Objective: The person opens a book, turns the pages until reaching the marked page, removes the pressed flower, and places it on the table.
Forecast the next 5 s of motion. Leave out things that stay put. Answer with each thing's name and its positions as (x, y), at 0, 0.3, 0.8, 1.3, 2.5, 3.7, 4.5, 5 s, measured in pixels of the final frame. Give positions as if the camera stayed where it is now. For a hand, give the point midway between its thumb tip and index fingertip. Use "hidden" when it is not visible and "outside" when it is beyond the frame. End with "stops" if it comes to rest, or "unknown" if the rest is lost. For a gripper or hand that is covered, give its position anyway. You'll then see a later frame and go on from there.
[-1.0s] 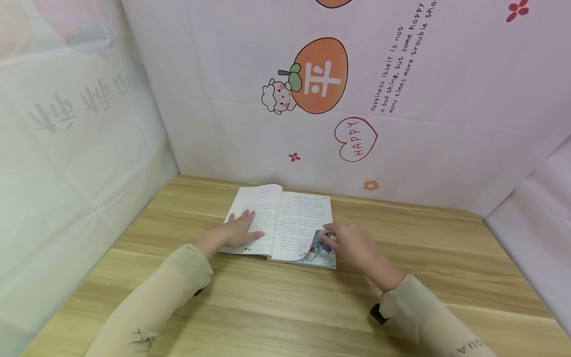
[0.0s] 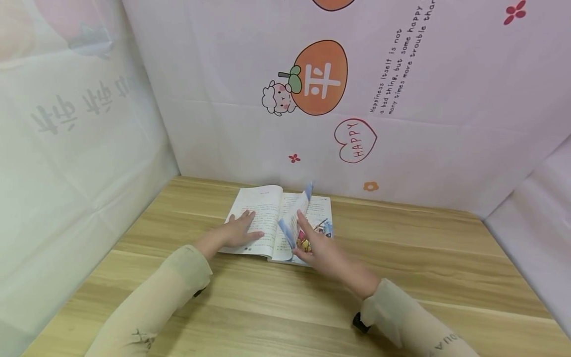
right hand: (300, 231) (291, 236) (282, 248) (275, 251) (267, 257) (267, 263) (299, 232) (311, 229)

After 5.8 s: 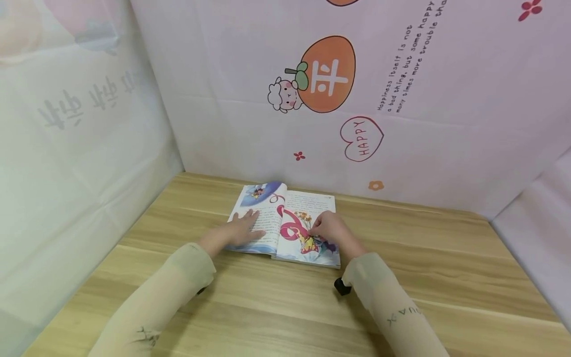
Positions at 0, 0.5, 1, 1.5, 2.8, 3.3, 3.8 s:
orange pressed flower: (305, 219) (304, 221) (306, 220) (304, 221) (327, 207) (347, 204) (365, 209)
right hand: (316, 235) (317, 235) (319, 233) (320, 233) (342, 222) (361, 220) (378, 225)

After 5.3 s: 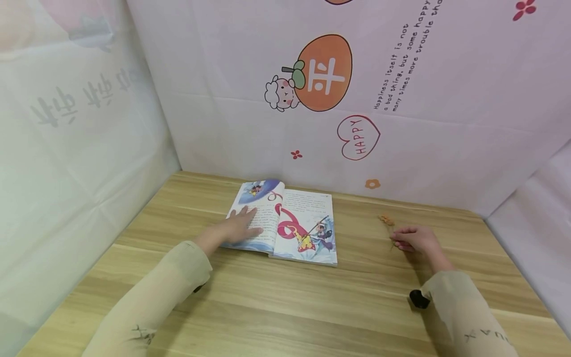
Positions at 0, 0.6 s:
left hand: (264, 219) (258, 207)

